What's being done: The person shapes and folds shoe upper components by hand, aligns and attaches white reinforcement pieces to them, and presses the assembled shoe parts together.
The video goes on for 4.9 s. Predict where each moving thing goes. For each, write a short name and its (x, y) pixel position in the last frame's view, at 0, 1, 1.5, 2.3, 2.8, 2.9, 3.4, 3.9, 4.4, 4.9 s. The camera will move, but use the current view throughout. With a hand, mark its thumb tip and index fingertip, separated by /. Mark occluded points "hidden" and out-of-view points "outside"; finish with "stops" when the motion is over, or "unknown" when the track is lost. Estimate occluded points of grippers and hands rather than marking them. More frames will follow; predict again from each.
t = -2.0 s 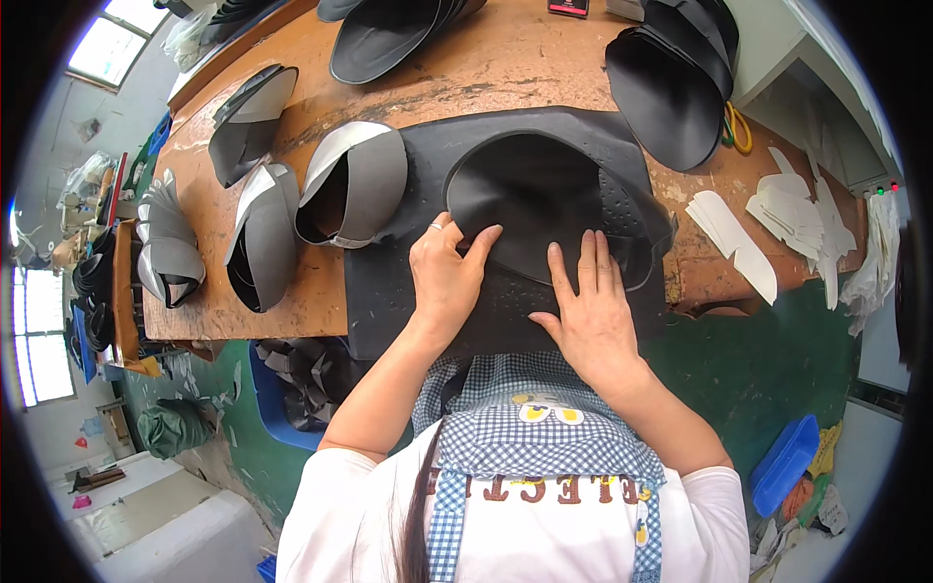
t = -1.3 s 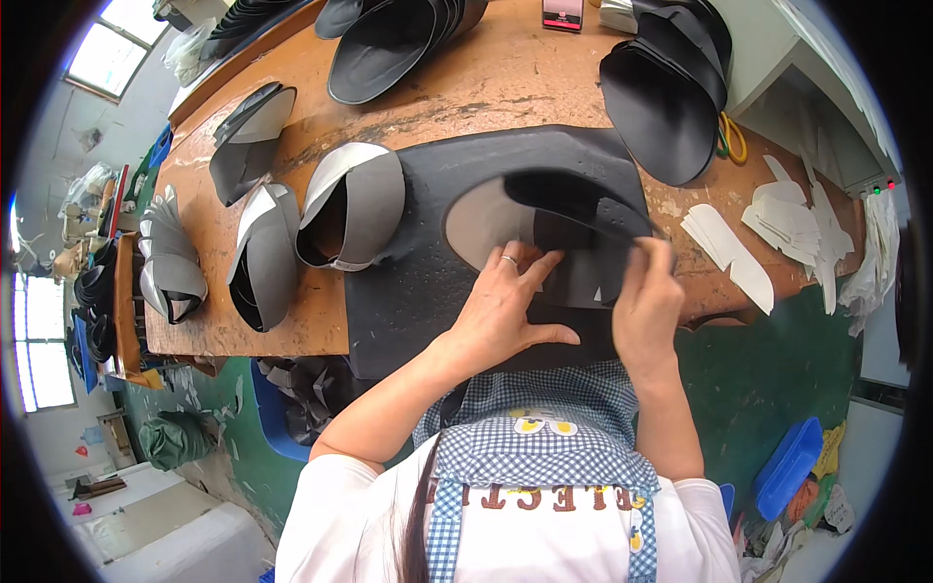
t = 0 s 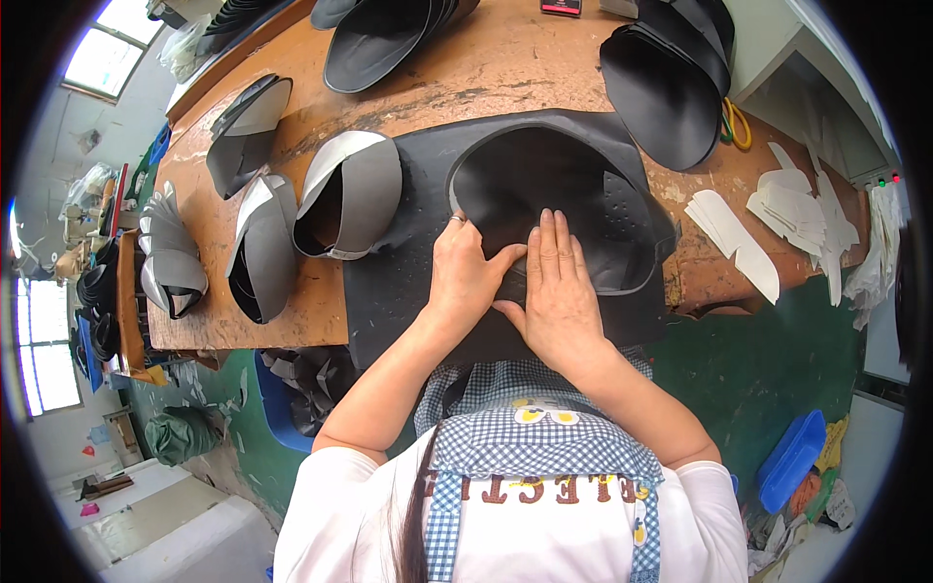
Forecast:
black leather shoe upper: (554, 204) (579, 191) (583, 210) (562, 228) (559, 231) (559, 233) (561, 234) (563, 236) (558, 231) (565, 227)
left hand: (519, 251)/(499, 227) (504, 229)/(499, 251) (548, 312)/(569, 262) (539, 301)/(548, 237) (508, 291)/(536, 281) (506, 294)/(535, 286) (497, 314)/(525, 282) (501, 331)/(525, 287) (501, 304)/(520, 285) (516, 226)/(493, 187)
right hand: (499, 307)/(539, 232) (510, 272)/(550, 216) (590, 296)/(570, 263) (598, 222)/(603, 226) (603, 307)/(574, 270) (602, 309)/(571, 276) (584, 349)/(562, 300) (563, 367)/(584, 291) (560, 391)/(558, 328) (576, 312)/(586, 264)

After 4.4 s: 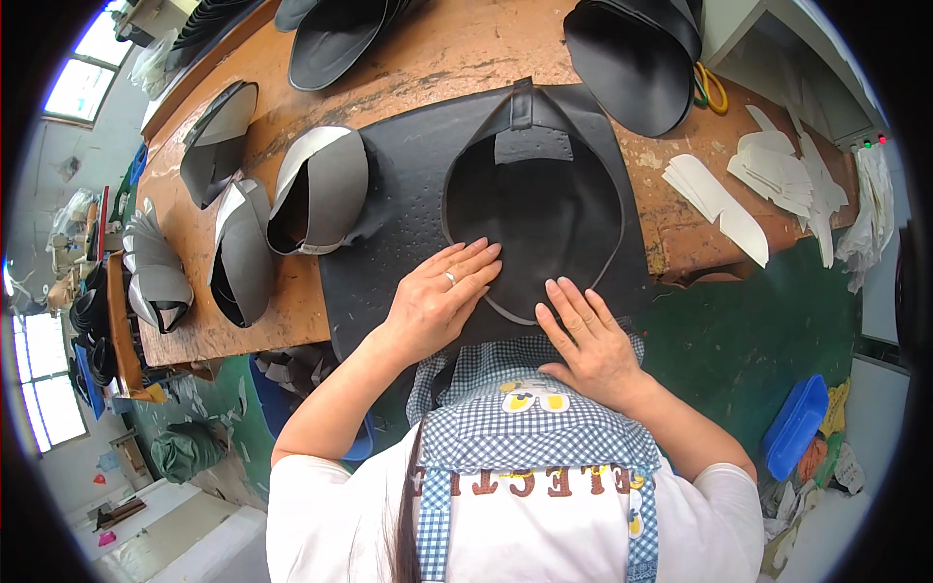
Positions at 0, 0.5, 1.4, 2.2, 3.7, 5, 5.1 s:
black leather shoe upper: (532, 208) (537, 203) (554, 198) (500, 259) (504, 267) (481, 256) (483, 255)
left hand: (480, 287)/(497, 266) (487, 207)/(460, 169) (504, 222)/(462, 154) (511, 255)/(504, 225) (516, 263)/(508, 252) (472, 250)/(450, 214) (474, 250)/(451, 214)
right hand: (549, 372)/(541, 307) (557, 289)/(563, 238) (585, 249)/(569, 213) (530, 230)/(520, 225) (528, 265)/(530, 247) (501, 248)/(519, 238) (502, 246)/(520, 238)

